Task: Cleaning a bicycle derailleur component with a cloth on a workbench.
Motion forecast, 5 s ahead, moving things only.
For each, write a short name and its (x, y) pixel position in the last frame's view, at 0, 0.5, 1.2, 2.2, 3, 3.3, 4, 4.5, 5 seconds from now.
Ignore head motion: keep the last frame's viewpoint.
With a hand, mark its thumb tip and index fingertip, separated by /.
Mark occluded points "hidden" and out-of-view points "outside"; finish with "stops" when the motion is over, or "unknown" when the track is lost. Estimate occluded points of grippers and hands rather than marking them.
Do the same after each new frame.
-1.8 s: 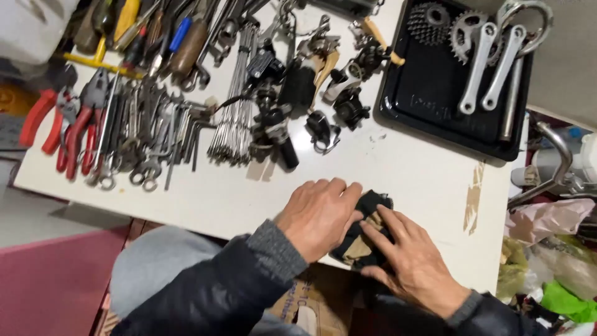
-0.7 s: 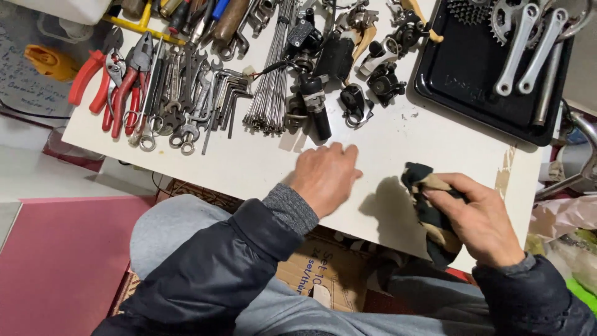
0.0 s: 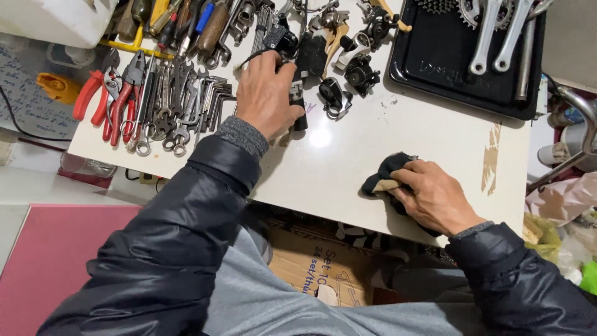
black and tan cloth: (396, 187) (394, 185) (367, 179) (309, 159) (391, 185) (419, 133) (412, 139) (431, 169) (413, 151)
black and silver cylindrical lock with wires: (296, 93) (296, 95) (281, 32) (283, 30) (326, 38) (349, 43) (397, 83) (425, 95) (395, 98)
left hand: (298, 105)/(288, 69) (314, 97)/(289, 63) (265, 8)/(251, 12) (248, 17)/(236, 17) (312, 13)/(293, 16) (337, 21)/(320, 23) (404, 99)/(392, 70) (414, 107)/(425, 79) (412, 99)/(387, 86)
right hand: (391, 189)/(391, 179) (385, 198)/(390, 181) (367, 179)/(364, 166) (311, 169)/(308, 157) (381, 169)/(387, 171) (421, 111)/(418, 104) (414, 139)/(421, 99) (439, 138)/(411, 126) (419, 146)/(428, 133)

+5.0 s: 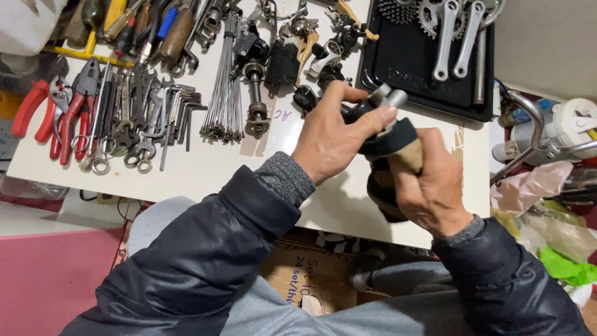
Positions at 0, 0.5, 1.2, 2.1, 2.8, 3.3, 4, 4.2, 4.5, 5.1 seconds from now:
black and tan cloth: (392, 159) (401, 160) (400, 163) (403, 154) (435, 144) (415, 161) (408, 181) (399, 179) (380, 189) (377, 179)
black and silver cylindrical lock with wires: (373, 107) (386, 104) (390, 102) (392, 100) (377, 100) (383, 151) (385, 141) (378, 136) (309, 150) (275, 145)
left hand: (392, 108)/(363, 95) (392, 110)/(374, 94) (389, 111)/(376, 89) (389, 101)/(378, 79) (371, 93)/(367, 73) (397, 142)/(392, 103) (400, 149)/(401, 97) (388, 142)/(382, 94) (321, 149)/(314, 91) (286, 140)/(267, 98)
right hand: (397, 154)/(405, 141) (417, 172)/(424, 149) (398, 157)/(419, 147) (400, 154)/(419, 125) (467, 106)/(424, 111) (425, 140)/(410, 126) (413, 143)/(408, 130) (403, 148)/(399, 132) (385, 159)/(375, 153) (381, 170)/(379, 162)

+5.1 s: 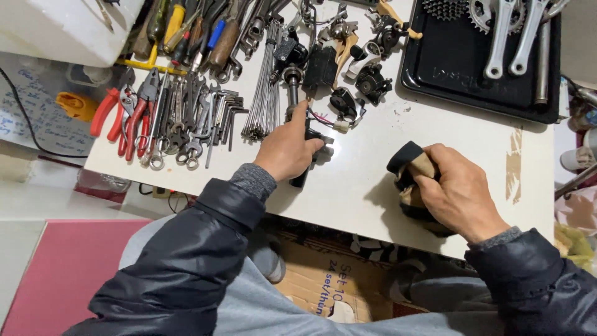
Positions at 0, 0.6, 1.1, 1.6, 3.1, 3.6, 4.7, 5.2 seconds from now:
black and tan cloth: (416, 182) (400, 177) (401, 179) (398, 176) (441, 145) (424, 152) (417, 150) (426, 148)
black box module with white connector: (321, 68) (321, 68) (329, 58) (324, 57) (418, 116) (404, 115) (393, 135) hidden
left hand: (321, 141)/(303, 101) (322, 140)/(291, 105) (343, 74)/(315, 68) (331, 74)/(316, 71) (416, 95)/(434, 112) (404, 96)/(394, 82) (404, 114)/(407, 113) (401, 132)/(404, 136)
right hand: (420, 172)/(419, 165) (403, 210)/(400, 163) (402, 211)/(400, 175) (403, 208)/(399, 174) (433, 156)/(435, 136) (432, 148)/(417, 144) (432, 156)/(422, 128) unknown

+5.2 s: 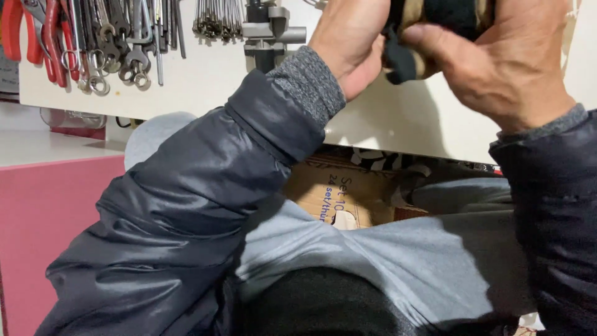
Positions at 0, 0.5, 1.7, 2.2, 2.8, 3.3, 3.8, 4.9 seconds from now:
black and tan cloth: (446, 15) (457, 13) outside outside outside outside (473, 13) outside

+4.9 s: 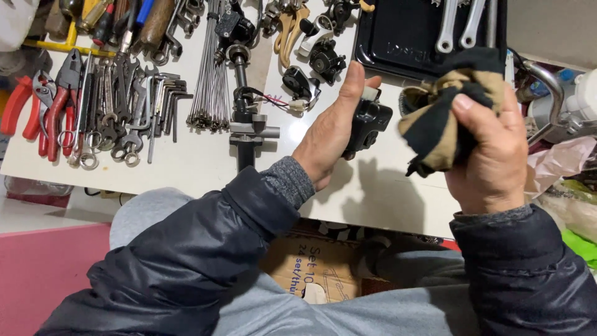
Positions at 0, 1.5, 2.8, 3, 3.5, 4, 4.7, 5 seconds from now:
black and tan cloth: (448, 112) (422, 163) (424, 141) (456, 127) (429, 151) (424, 171) (426, 186) (432, 188)
black box module with white connector: (368, 123) (387, 141) (386, 136) (385, 125) (383, 139) (389, 141) (390, 149) (392, 152)
left hand: (352, 69)/(383, 77) (419, 176)/(383, 150) (416, 140)/(390, 149) (414, 142)/(401, 130) (396, 161)/(410, 109) (389, 160)/(421, 101) (396, 169)/(418, 129) (403, 174)/(398, 142)
right hand: (460, 104)/(462, 73) (424, 148)/(424, 127) (431, 138)/(436, 109) (472, 99)/(485, 92) (426, 126)/(447, 110) (421, 135)/(421, 125) (423, 147)/(421, 139) (431, 152)/(427, 147)

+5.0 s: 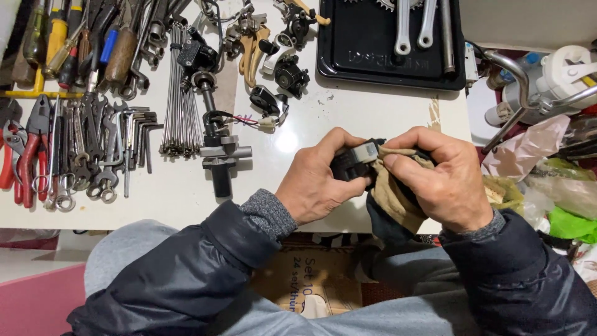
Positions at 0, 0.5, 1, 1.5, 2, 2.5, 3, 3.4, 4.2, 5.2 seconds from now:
black and tan cloth: (396, 191) (384, 190) (405, 182) (400, 195) (395, 181) (395, 156) (395, 191) (398, 160) (383, 176) (362, 165)
black box module with white connector: (354, 161) (348, 156) (359, 152) (352, 154) (350, 148) (350, 147) (351, 162) (340, 142) (341, 149) (334, 158)
left hand: (367, 181)/(359, 150) (358, 173)/(350, 145) (373, 178)/(362, 157) (367, 178)/(350, 154) (369, 172)/(365, 151) (370, 167)/(361, 152) (361, 185)/(353, 166) (360, 160)/(352, 146) (361, 166)/(352, 152) (331, 112)/(355, 138)
right hand: (390, 156)/(386, 153) (385, 153)/(376, 150) (401, 137)/(398, 131) (387, 164)/(384, 160) (394, 151)/(387, 144) (403, 133)/(400, 124) (383, 160)/(374, 149) (402, 124)/(402, 115) (378, 140)/(370, 138) (362, 135)/(362, 140)

